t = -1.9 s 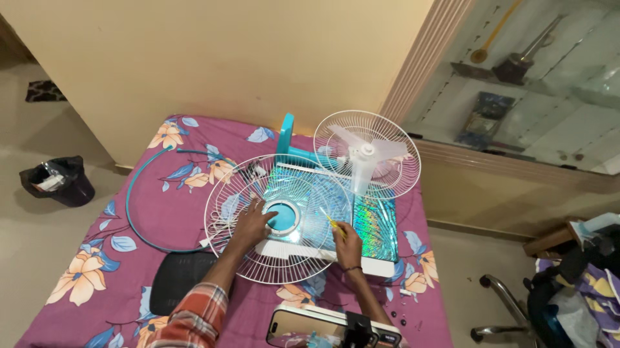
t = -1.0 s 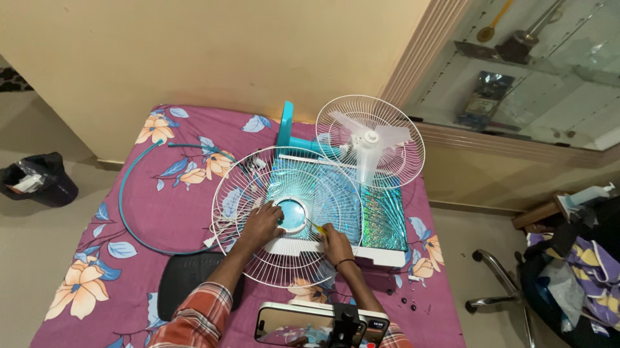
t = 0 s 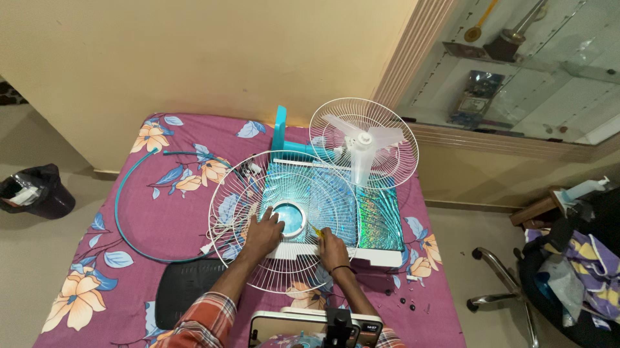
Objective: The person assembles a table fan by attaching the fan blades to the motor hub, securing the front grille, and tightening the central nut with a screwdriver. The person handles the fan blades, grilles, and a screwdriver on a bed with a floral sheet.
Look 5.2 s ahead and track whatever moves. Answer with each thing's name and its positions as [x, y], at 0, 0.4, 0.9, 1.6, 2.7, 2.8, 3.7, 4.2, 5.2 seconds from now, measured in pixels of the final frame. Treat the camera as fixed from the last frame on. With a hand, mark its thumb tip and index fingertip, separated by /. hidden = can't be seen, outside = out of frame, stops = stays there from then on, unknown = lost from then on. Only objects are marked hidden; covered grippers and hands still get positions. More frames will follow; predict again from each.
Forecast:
yellow-handled screwdriver: [317, 231] [316, 233] [324, 229] [312, 226] [309, 224] stops
left hand: [281, 236]/[280, 226] [282, 236]/[283, 224] [292, 234]/[290, 207] [295, 242]/[291, 221] stops
right hand: [319, 236]/[323, 232] [320, 237]/[322, 233] [322, 230]/[328, 225] [313, 226]/[316, 224] [313, 222]/[315, 221] [313, 222]/[315, 221] [309, 221]/[312, 218] [303, 219]/[311, 218] [315, 216]/[309, 215]

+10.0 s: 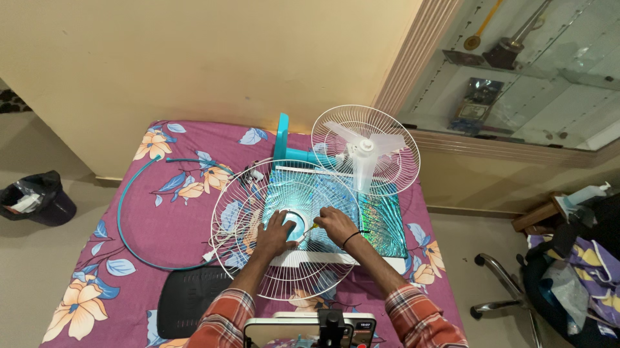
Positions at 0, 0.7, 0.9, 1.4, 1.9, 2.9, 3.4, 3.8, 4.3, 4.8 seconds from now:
right hand: [321, 223]/[317, 223] [321, 224]/[317, 223] [321, 225]/[317, 224] [311, 222]/[315, 223] [311, 228]/[311, 225] [318, 225]/[313, 224] [316, 226]/[313, 225] [311, 228]/[309, 227] [306, 219]/[307, 218] [312, 225]/[318, 222]

